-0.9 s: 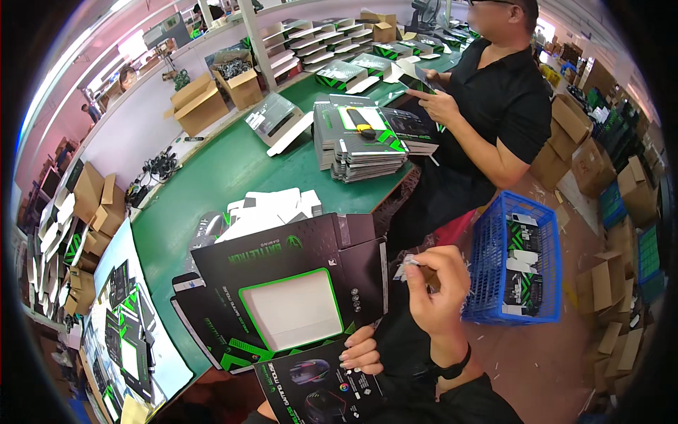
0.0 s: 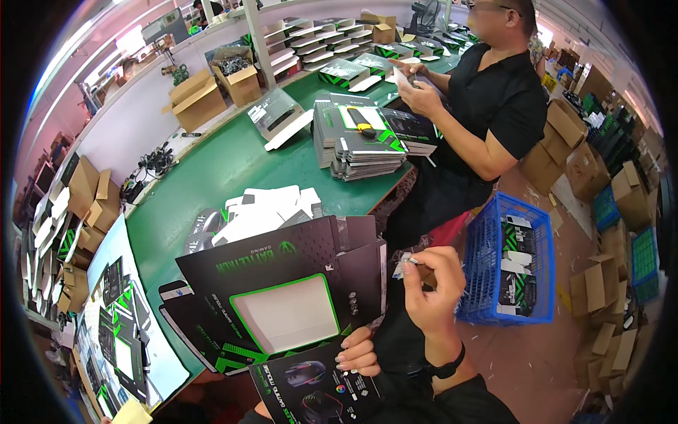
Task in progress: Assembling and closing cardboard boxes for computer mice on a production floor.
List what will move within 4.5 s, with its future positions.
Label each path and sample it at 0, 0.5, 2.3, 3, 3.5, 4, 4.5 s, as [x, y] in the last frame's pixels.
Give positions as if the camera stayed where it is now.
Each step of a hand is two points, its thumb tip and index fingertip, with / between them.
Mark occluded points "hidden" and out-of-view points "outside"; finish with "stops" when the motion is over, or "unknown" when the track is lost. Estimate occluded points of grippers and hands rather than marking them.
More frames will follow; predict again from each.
black and green cardboard mouse box: [291, 315] hidden [375, 300] [411, 317] [403, 323] [400, 326] [395, 329]
right hand: [406, 263]/[415, 258] [404, 265]/[411, 261] [372, 332]/[380, 309] [410, 307]/[421, 296] [442, 322]/[425, 312] [418, 322]/[437, 303] [415, 318]/[419, 301]

